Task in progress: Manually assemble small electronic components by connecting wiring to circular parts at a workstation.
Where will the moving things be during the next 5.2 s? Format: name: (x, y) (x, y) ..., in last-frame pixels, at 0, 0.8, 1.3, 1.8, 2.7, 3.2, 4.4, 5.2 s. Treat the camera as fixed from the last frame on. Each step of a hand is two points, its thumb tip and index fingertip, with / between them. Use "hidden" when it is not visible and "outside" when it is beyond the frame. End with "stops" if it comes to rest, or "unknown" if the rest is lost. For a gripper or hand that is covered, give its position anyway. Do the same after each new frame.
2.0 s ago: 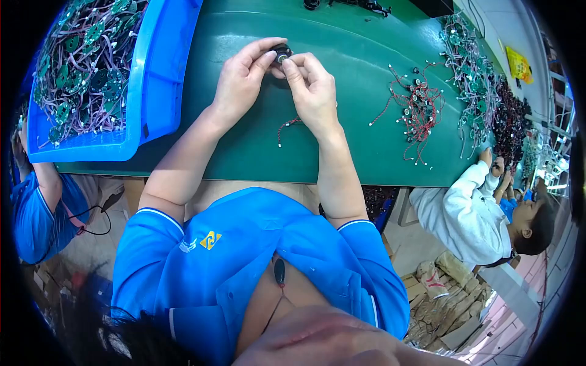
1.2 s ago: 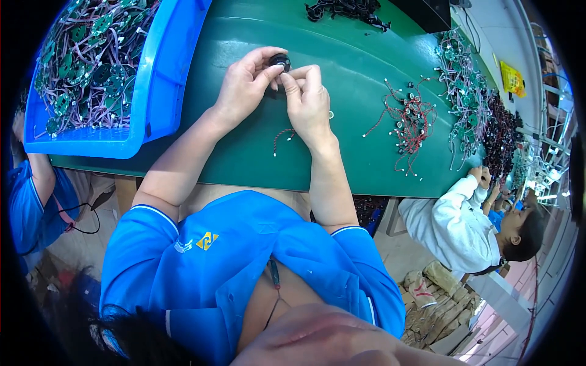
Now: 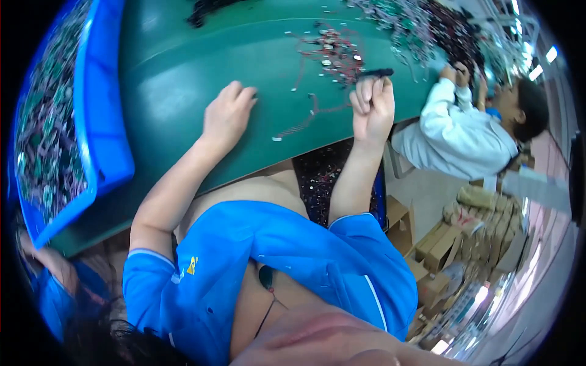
black plastic ring housing: (374, 74) (396, 148) hidden hidden hidden hidden hidden hidden
black plastic ring housing: (254, 95) (285, 113) (285, 110) (282, 109) (289, 123) (235, 101) (196, 48) (187, 65)
small round component with red-black wire: (307, 121) (307, 121) (307, 121) (307, 121) (311, 119) (245, 101) (220, 34) (199, 68)
left hand: (249, 105)/(251, 92) (289, 117)/(297, 109) (279, 116)/(290, 110) (278, 117)/(289, 111) (291, 137)/(299, 117) (230, 107)/(234, 96) (195, 52)/(192, 40) (189, 71)/(188, 57)
right hand: (380, 82)/(379, 79) (396, 154)/(395, 153) (339, 157)/(340, 155) (328, 147)/(328, 148) (319, 127)/(312, 131) (240, 104)/(243, 99) (222, 37)/(221, 39) (200, 72)/(198, 69)

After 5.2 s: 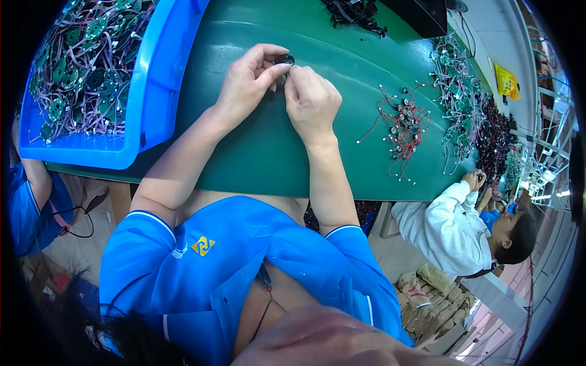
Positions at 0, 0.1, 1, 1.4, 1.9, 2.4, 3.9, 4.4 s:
black plastic ring housing: (284, 61) (285, 60) (290, 67) (283, 63) (275, 62) (326, 97) hidden hidden
small round component with red-black wire: (289, 68) (291, 66) (292, 72) (286, 66) (278, 66) (322, 98) hidden hidden
black plastic ring housing: hidden hidden hidden hidden hidden hidden (343, 5) (295, 63)
small round component with red-black wire: hidden hidden hidden hidden hidden hidden (472, 107) (344, 44)
left hand: (282, 68)/(288, 53) (283, 68)/(289, 53) (289, 73)/(292, 61) (282, 67)/(285, 58) (277, 65)/(280, 57) (287, 69)/(291, 64) (334, 11)/(340, 7) (288, 63)/(298, 61)
right hand: (292, 76)/(293, 74) (292, 76)/(295, 74) (296, 81)/(298, 83) (294, 79)/(297, 81) (284, 80)/(290, 81) (331, 118)/(334, 118) (469, 104)/(473, 102) (350, 55)/(349, 38)

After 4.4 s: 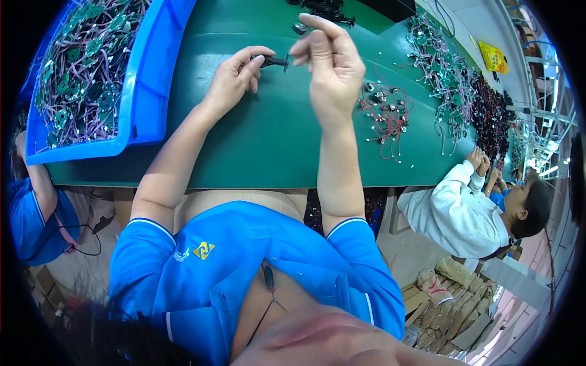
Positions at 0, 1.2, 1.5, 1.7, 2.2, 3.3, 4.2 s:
black plastic ring housing: (269, 61) (265, 59) (265, 59) (265, 62) (265, 62) (256, 55) (333, 119)
small round component with red-black wire: (300, 29) (268, 63) (269, 63) (268, 66) (267, 65) (259, 59) (335, 121)
left hand: (263, 62)/(272, 59) (259, 67)/(262, 52) (264, 69)/(266, 55) (264, 72)/(265, 58) (263, 66)/(265, 58) (250, 51)/(257, 55) (298, 86)/(304, 86)
right hand: (306, 37)/(304, 23) (272, 70)/(275, 69) (271, 72)/(273, 72) (271, 73)/(270, 74) (270, 73)/(271, 74) (266, 74)/(270, 76) (320, 124)/(330, 102)

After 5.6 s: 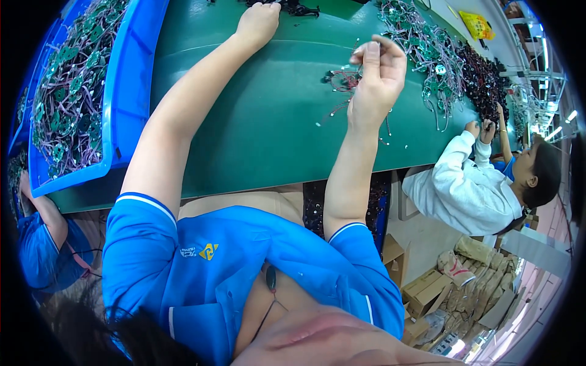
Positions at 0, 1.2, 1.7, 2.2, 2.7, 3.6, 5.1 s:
black plastic ring housing: (270, 3) (220, 70) (224, 70) (219, 72) (223, 72) (216, 71) (344, 144)
small round component with red-black wire: (368, 48) (224, 73) (226, 74) (224, 72) (226, 76) (220, 75) (346, 144)
left hand: (277, 15)/(274, 7) (220, 76)/(221, 66) (218, 74)/(222, 67) (214, 73)/(219, 66) (218, 76)/(222, 69) (217, 72)/(217, 67) (223, 2)/outside
right hand: (365, 44)/(366, 38) (227, 80)/(228, 79) (229, 83)/(230, 82) (231, 82)/(230, 79) (231, 84)/(232, 85) (232, 83)/(233, 78) (353, 157)/(349, 133)

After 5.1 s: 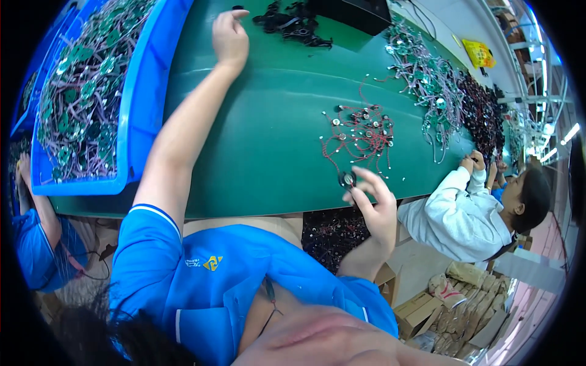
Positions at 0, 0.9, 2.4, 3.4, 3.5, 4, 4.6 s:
black plastic ring housing: (238, 9) (233, 31) hidden (238, 102) (237, 104) (240, 103) (243, 100)
small round component with red-black wire: hidden hidden (291, 94) (249, 109) (249, 113) (247, 104) (246, 102)
left hand: (241, 24)/(243, 14) (237, 37)/(237, 27) (276, 155)/(275, 141) (241, 107)/(238, 94) (240, 106)/(239, 97) (240, 106)/(244, 96) (239, 106)/(243, 93)
right hand: (354, 192)/(353, 169) (356, 158)/(355, 149) (287, 82)/(288, 89) (256, 109)/(256, 109) (257, 112)/(257, 115) (252, 108)/(254, 112) (249, 111)/(250, 113)

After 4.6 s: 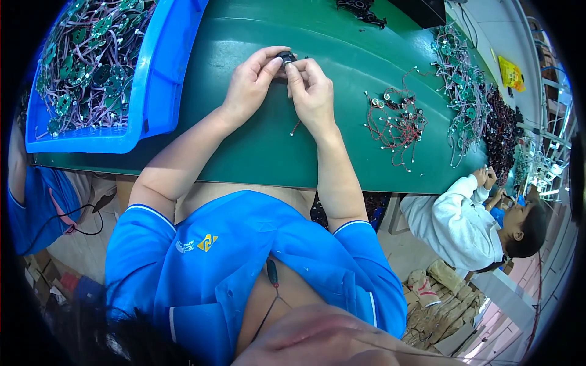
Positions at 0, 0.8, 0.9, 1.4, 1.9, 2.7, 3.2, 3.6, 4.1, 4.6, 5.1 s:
black plastic ring housing: (286, 59) (281, 59) (278, 60) (268, 61) (322, 110) hidden hidden hidden hidden hidden hidden
small round component with red-black wire: (287, 62) (283, 64) (282, 64) (270, 66) (324, 113) hidden hidden hidden hidden hidden hidden
small round component with red-black wire: hidden hidden hidden hidden hidden (409, 101) (417, 101) (419, 101) (420, 111) (447, 112) (418, 50)
pile of black plastic housings: (360, 10) (360, 10) (360, 10) (360, 10) (360, 10) (360, 10) outside outside (301, 6) (309, 14) (298, 8)
left hand: (278, 64)/(285, 52) (277, 64)/(283, 53) (276, 65)/(282, 53) (268, 62)/(273, 52) (294, 82)/(301, 70) (300, 69)/(304, 62) (369, 9)/outside (358, 9)/outside outside outside outside
right hand: (289, 72)/(289, 75) (287, 74)/(290, 77) (285, 74)/(289, 77) (276, 72)/(282, 75) (331, 126)/(332, 125) (411, 100)/(412, 99) (419, 101)/(422, 101) (422, 101)/(424, 100) (430, 104)/(431, 96) (444, 110)/(455, 109) (409, 57)/(435, 48)

